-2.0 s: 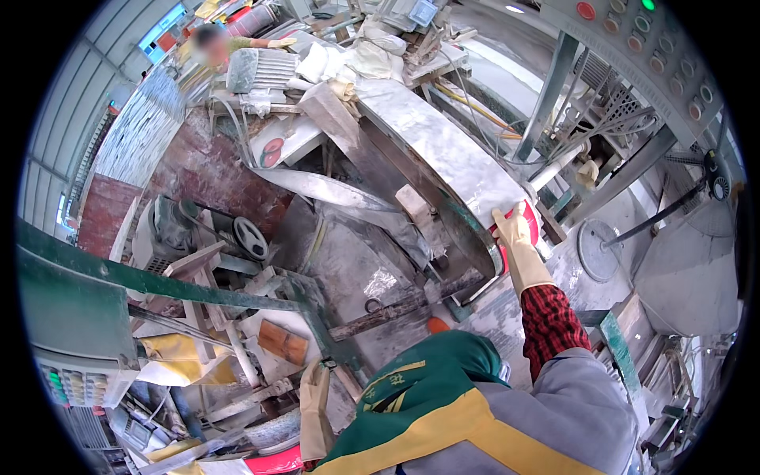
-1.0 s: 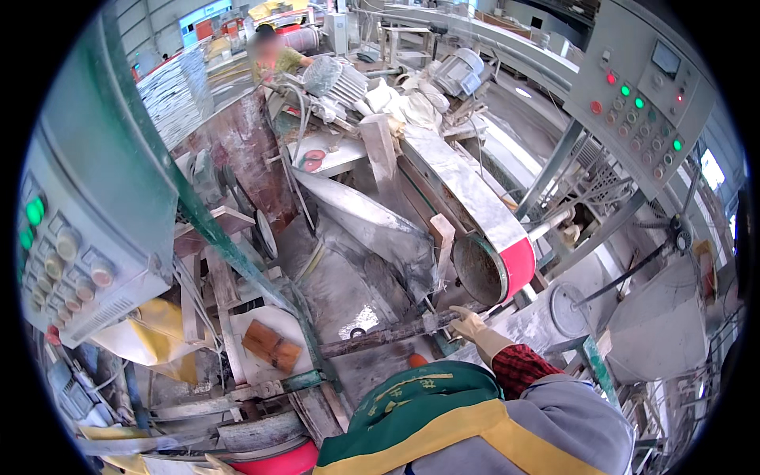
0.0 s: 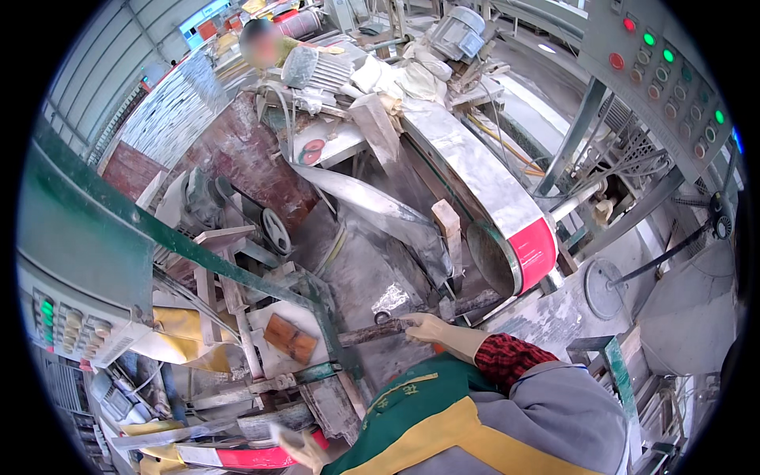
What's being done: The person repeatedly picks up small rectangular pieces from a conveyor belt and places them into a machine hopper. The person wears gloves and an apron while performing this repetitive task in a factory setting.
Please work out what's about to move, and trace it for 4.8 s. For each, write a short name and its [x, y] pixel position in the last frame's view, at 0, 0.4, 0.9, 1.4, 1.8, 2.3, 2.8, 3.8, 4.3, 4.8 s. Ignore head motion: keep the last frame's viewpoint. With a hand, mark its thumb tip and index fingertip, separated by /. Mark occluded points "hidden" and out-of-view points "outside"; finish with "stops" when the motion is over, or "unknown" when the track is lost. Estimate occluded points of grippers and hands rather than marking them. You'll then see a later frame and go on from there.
small grey-white stone tile: [286, 437] [388, 281] [527, 237] [528, 234] [525, 230] [515, 219] stops
left hand: [306, 440]/[280, 438] [400, 338]/[387, 305] [357, 357]/[347, 339] [342, 375]/[332, 362] [331, 383]/[323, 370] [231, 425]/[214, 426] [240, 451]/[222, 457] [245, 447]/[227, 452] [241, 444]/[230, 453] [244, 446]/[234, 454]
right hand: [403, 333]/[393, 322] [391, 310]/[398, 273] [521, 249]/[543, 234] [522, 243]/[541, 228] [522, 237]/[534, 234] [491, 285]/[508, 268] [467, 312]/[473, 292] [479, 316]/[480, 294] [493, 324]/[498, 306] [491, 328]/[494, 309]

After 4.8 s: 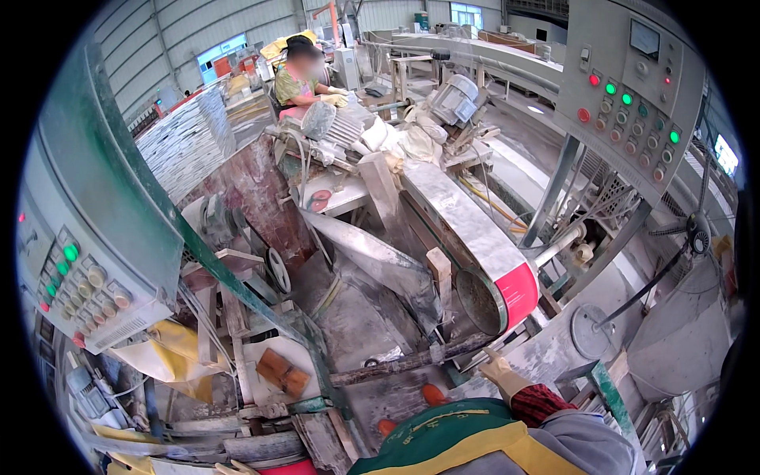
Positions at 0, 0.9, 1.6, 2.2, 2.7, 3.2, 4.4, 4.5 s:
small grey-white stone tile: [207, 468] [213, 472] [293, 424] [509, 286] [513, 275] [511, 270] [503, 260] [503, 260]
left hand: [229, 460]/[217, 466] [223, 464]/[206, 471] [312, 428]/[286, 417] [370, 388]/[358, 364] [249, 461]/[223, 457] [262, 462]/[238, 462] [236, 466]/[217, 466] [236, 465]/[217, 463]
right hand: [483, 365]/[485, 349] [482, 367]/[483, 351] [416, 366]/[410, 354] [497, 299]/[519, 283] [501, 280]/[526, 270] [503, 280]/[524, 273] [498, 356]/[505, 343] [490, 350]/[496, 336]

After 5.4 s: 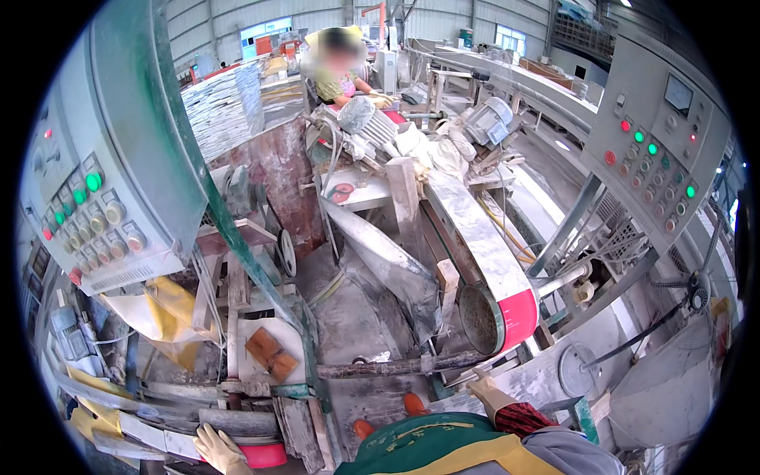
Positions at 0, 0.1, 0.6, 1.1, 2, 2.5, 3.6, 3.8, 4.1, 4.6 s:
small grey-white stone tile: [183, 444] [183, 444] [183, 444] [188, 446] [465, 318] [510, 297] [510, 287] stops
left hand: [221, 435]/[204, 427] [221, 439]/[203, 430] [208, 435]/[184, 429] [198, 436]/[180, 438] [440, 371]/[440, 336] [257, 409]/[243, 395] [203, 422]/[187, 418] [217, 422]/[204, 420] stops
right hand: [465, 385]/[471, 371] [461, 382]/[465, 368] [461, 385]/[463, 369] [442, 375]/[440, 363] [449, 342]/[463, 321] [501, 306]/[518, 297] [484, 375]/[497, 359] [491, 396]/[499, 383] [463, 378]/[466, 363] [467, 388]/[469, 371]

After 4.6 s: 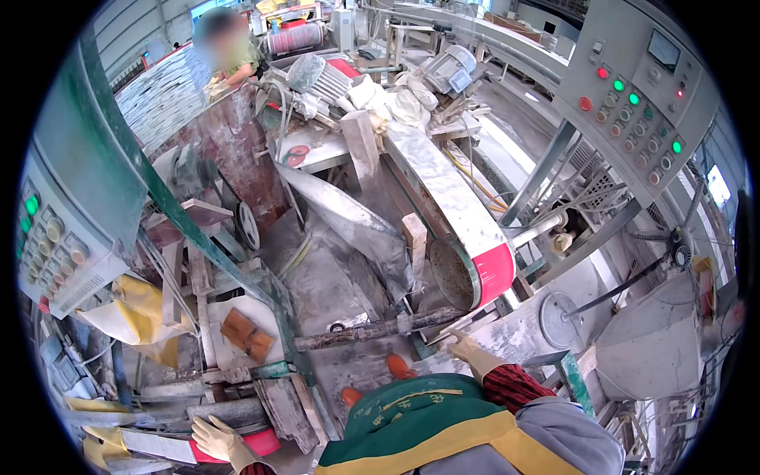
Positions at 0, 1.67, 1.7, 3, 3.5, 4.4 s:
small grey-white stone tile: [179, 450] [208, 443] [213, 441] [491, 251] [499, 248] [485, 236]
left hand: [210, 419]/[194, 419] [216, 436]/[201, 432] [223, 435]/[206, 430] [278, 400]/[268, 386] [291, 406]/[282, 392] [194, 419]/[178, 415]
right hand: [450, 347]/[451, 330] [415, 354]/[409, 339] [412, 354]/[407, 339] [479, 261]/[498, 255] [483, 252]/[494, 245] [475, 334]/[482, 325]

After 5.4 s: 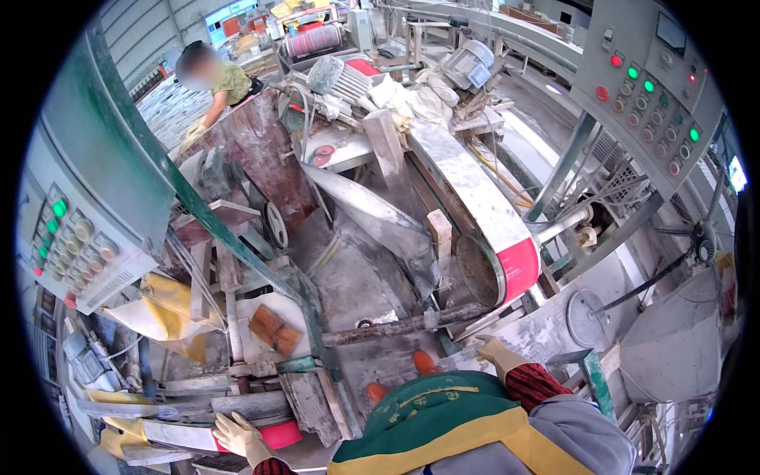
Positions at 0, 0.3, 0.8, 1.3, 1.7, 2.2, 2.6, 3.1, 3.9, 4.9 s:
small grey-white stone tile: [202, 437] [202, 437] [202, 437] [218, 437] [289, 408] [483, 274] [509, 248] [517, 246] [506, 232] [506, 232]
left hand: [235, 416]/[218, 416] [237, 416]/[219, 415] [205, 423]/[190, 434] [227, 432]/[208, 439] [302, 408]/[276, 395] [423, 355]/[425, 317] [312, 386]/[301, 368] [297, 393]/[285, 378] [225, 411]/[212, 408] [232, 410]/[217, 408]
right hand: [475, 348]/[472, 338] [476, 352]/[472, 340] [472, 339]/[471, 327] [438, 343]/[433, 330] [412, 345]/[405, 332] [480, 284]/[503, 264] [506, 256]/[525, 250] [504, 252]/[529, 250] [491, 359]/[492, 347] [476, 353]/[475, 340]

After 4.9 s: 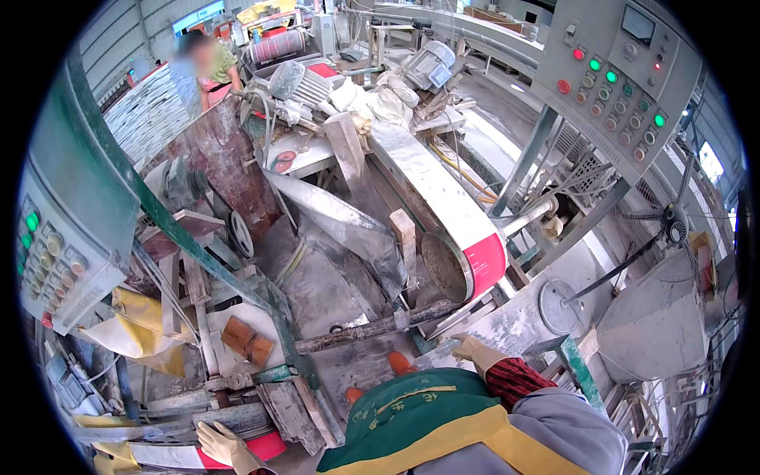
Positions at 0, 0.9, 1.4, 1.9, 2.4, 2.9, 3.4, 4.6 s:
small grey-white stone tile: [185, 456] [185, 456] [193, 454] [261, 403] [441, 267] [476, 246] [479, 241] [472, 233]
left hand: [214, 426]/[198, 425] [185, 438]/[166, 446] [193, 442]/[181, 446] [272, 401]/[254, 392] [395, 338]/[396, 303] [220, 422]/[207, 417] [223, 423]/[209, 415] [209, 437]/[197, 436]
right hand: [450, 349]/[447, 336] [443, 339]/[439, 330] [422, 342]/[416, 328] [386, 339]/[379, 328] [443, 278]/[459, 256] [474, 253]/[489, 244] [473, 249]/[495, 244] [417, 329]/[413, 315]

